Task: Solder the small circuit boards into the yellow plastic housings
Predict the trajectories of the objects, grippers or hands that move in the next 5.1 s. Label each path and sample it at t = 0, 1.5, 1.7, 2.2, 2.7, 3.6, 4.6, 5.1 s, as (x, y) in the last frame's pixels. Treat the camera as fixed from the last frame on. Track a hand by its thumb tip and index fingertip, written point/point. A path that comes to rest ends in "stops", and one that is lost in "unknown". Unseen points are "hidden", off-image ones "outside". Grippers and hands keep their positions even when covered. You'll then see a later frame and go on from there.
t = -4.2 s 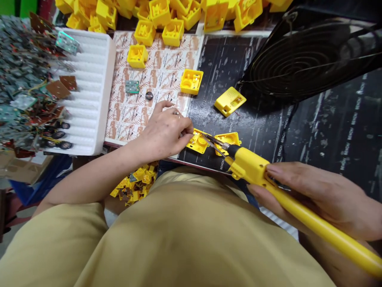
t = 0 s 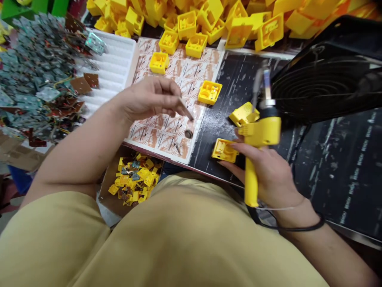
yellow soldering gun: (258, 140) (304, 197) (289, 196) (307, 197) (333, 184) (247, 141) (298, 166) hidden
green circuit board with speaker: (171, 112) hidden hidden hidden (202, 133) (194, 155) hidden hidden
left hand: (183, 104)/(176, 102) (209, 148)/(206, 151) (209, 148)/(206, 151) (207, 148)/(206, 151) (211, 141)/(208, 132) (183, 141)/(187, 137) (209, 146)/(210, 148) (213, 139)/(210, 141)
right hand: (226, 163)/(233, 147) (287, 208)/(307, 186) (289, 211)/(286, 202) (295, 209)/(308, 206) (311, 216)/(373, 174) (216, 163)/(223, 148) (258, 185)/(264, 176) unknown

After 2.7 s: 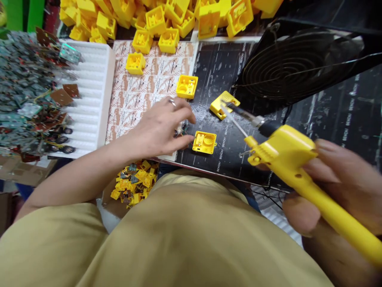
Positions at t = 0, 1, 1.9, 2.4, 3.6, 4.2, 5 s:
yellow soldering gun: (292, 163) (222, 131) (263, 151) hidden (262, 179) (281, 172) (274, 145)
green circuit board with speaker: (181, 129) (176, 152) hidden hidden hidden hidden hidden
left hand: (190, 136)/(188, 128) (164, 140)/(169, 135) (190, 141)/(192, 143) (194, 134)/(192, 136) stops
right hand: (279, 197)/(321, 148) (199, 157)/(200, 142) (232, 173)/(234, 164) unknown

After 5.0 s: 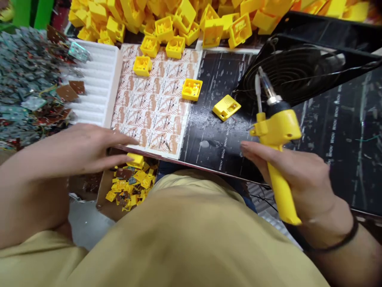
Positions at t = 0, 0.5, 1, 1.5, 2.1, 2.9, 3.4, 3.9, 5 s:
yellow soldering gun: (276, 142) (239, 115) (231, 117) (239, 131) (256, 136) (230, 131) (244, 124) (241, 126) (238, 125)
yellow plastic housing: (192, 89) (201, 117) (199, 132) (199, 132) (200, 140) (198, 143) stops
yellow plastic housing: (226, 108) (223, 126) (218, 131) (225, 147) (233, 147) (217, 147) (222, 143) (222, 144) (215, 145)
bunch of circuit boards: hidden hidden hidden hidden hidden hidden (60, 49) outside outside
right hand: (247, 156)/(243, 143) (223, 131)/(217, 117) (217, 132)/(212, 118) (222, 153)/(219, 136) (233, 156)/(231, 142) (209, 149)/(209, 127) (216, 143)/(223, 119) (218, 141)/(220, 122) (217, 142)/(219, 122)

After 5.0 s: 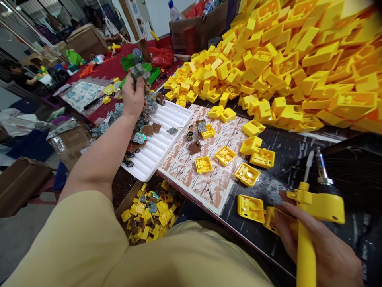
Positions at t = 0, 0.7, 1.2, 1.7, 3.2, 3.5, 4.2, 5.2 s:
yellow soldering gun: (313, 214) (319, 216) (298, 212) (299, 215) hidden outside outside outside
yellow plastic housing: (251, 208) (251, 208) (262, 211) (258, 211) (246, 206) (247, 207) (249, 208) (250, 210)
yellow plastic housing: (275, 220) (284, 221) hidden hidden (295, 230) stops
bunch of circuit boards: (141, 76) (226, 138) hidden hidden hidden hidden hidden hidden
green circuit board with speaker: hidden hidden (232, 146) (224, 197) (222, 195) hidden hidden hidden
left hand: (143, 78)/(149, 83) (230, 143)/(233, 137) (225, 145)/(230, 148) (221, 188)/(231, 183) (233, 201)/(228, 203) (236, 201)/(231, 203) stops
right hand: (274, 216)/(287, 200) (265, 222)/(285, 207) (258, 221)/(270, 205) (259, 225)/(269, 206) unknown

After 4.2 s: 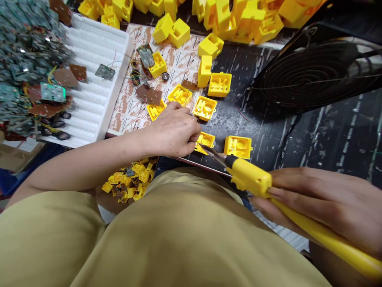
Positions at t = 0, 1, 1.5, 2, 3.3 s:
yellow soldering gun: (260, 185) (265, 181) (268, 172) (260, 173) (319, 146)
left hand: (191, 140)/(187, 144) (192, 140)/(187, 144) (187, 137)/(185, 140) (194, 133)/(192, 137) (194, 135)/(192, 138)
right hand: (257, 195)/(266, 195) (266, 193)/(269, 191) (263, 179)/(288, 154) (255, 183)/(264, 183) (254, 163)/(272, 129)

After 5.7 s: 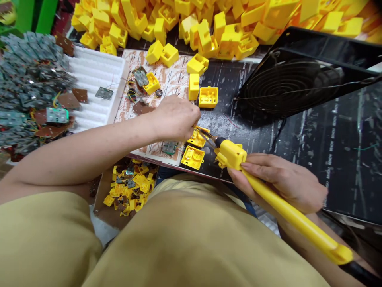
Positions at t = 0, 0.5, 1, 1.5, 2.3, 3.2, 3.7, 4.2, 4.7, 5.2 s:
yellow soldering gun: (245, 167) (249, 167) (257, 165) (265, 163) (246, 169) hidden hidden hidden (243, 144) (253, 140)
yellow plastic housing: (193, 157) (193, 157) (193, 157) (193, 157) (193, 157) (193, 157) (193, 157) (197, 166) hidden hidden
yellow plastic housing: (199, 136) (199, 136) (199, 135) (199, 136) (198, 136) (200, 136) (199, 136) (205, 145) hidden hidden
yellow plastic housing: (172, 109) (172, 109) (172, 109) (172, 109) (172, 109) (172, 109) (172, 109) (172, 109) (167, 117) (207, 144)
yellow plastic housing: (146, 124) (146, 124) (146, 124) (146, 124) (146, 124) (146, 124) (146, 124) (146, 124) (154, 126) hidden
left hand: (188, 126)/(186, 129) (187, 128)/(188, 128) (193, 129)/(190, 131) (190, 132)/(186, 137) (184, 137)/(182, 142) (188, 138)/(184, 141) (187, 138)/(183, 141) (194, 176)/(212, 149) (160, 133)/(170, 110) (192, 152)/(200, 130)
right hand: (230, 169)/(240, 173) (243, 170)/(250, 178) unknown

